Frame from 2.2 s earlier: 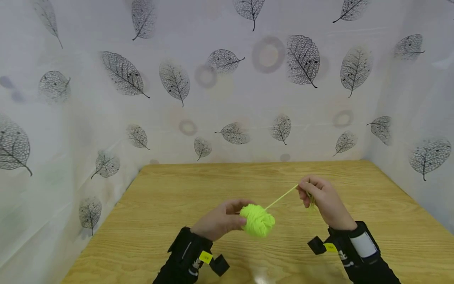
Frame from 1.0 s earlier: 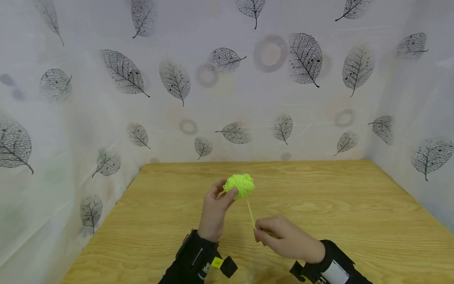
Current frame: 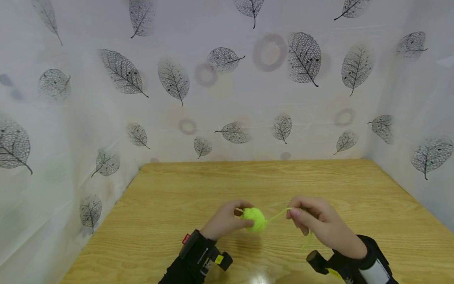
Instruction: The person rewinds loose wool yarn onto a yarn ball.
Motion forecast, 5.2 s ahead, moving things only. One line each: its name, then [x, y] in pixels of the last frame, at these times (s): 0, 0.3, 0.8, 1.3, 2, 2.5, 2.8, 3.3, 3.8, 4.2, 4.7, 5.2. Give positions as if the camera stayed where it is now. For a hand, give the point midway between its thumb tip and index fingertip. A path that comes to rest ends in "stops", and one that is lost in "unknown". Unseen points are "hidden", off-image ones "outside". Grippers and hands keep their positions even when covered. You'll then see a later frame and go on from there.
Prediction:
neon yellow-green yarn ball: [254, 220] [264, 236] [261, 236] [244, 192] [240, 189] [248, 201] [259, 218] [267, 235] [253, 202] [250, 194] [249, 197] [254, 203]
left hand: [255, 216] [261, 230] [258, 227] [238, 190] [234, 187] [245, 198] [257, 213] [263, 227] [246, 199] [244, 192] [245, 193] [250, 200]
right hand: [290, 215] [300, 196] [292, 189] [272, 210] [259, 237] [273, 222] [285, 207] [293, 197] [269, 211] [260, 226] [267, 227] [283, 220]

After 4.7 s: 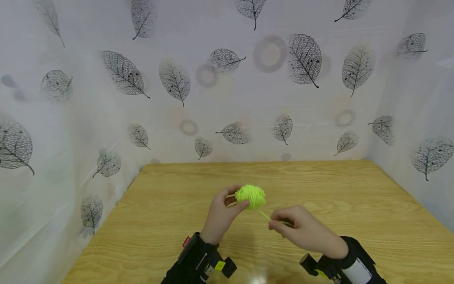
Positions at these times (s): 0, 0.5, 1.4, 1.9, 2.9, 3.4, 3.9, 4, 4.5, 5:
neon yellow-green yarn ball: [250, 197] [255, 204] [273, 236] [260, 205] [256, 203] [263, 219] [269, 227] [268, 227] [266, 224] [261, 212]
left hand: [246, 194] [251, 201] [268, 227] [254, 201] [252, 200] [262, 213] [264, 220] [264, 220] [261, 215] [257, 208]
right hand: [268, 227] [284, 220] [285, 197] [264, 213] [267, 225] [271, 223] [273, 219] [273, 217] [270, 208] [268, 207]

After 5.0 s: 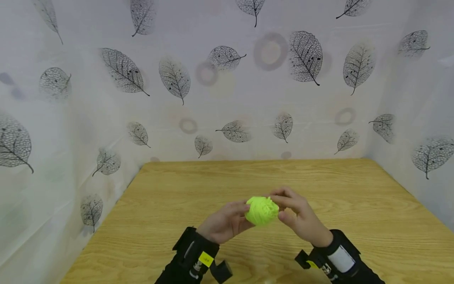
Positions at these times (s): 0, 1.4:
left hand: [257, 206] [260, 216]
right hand: [268, 205] [263, 218]

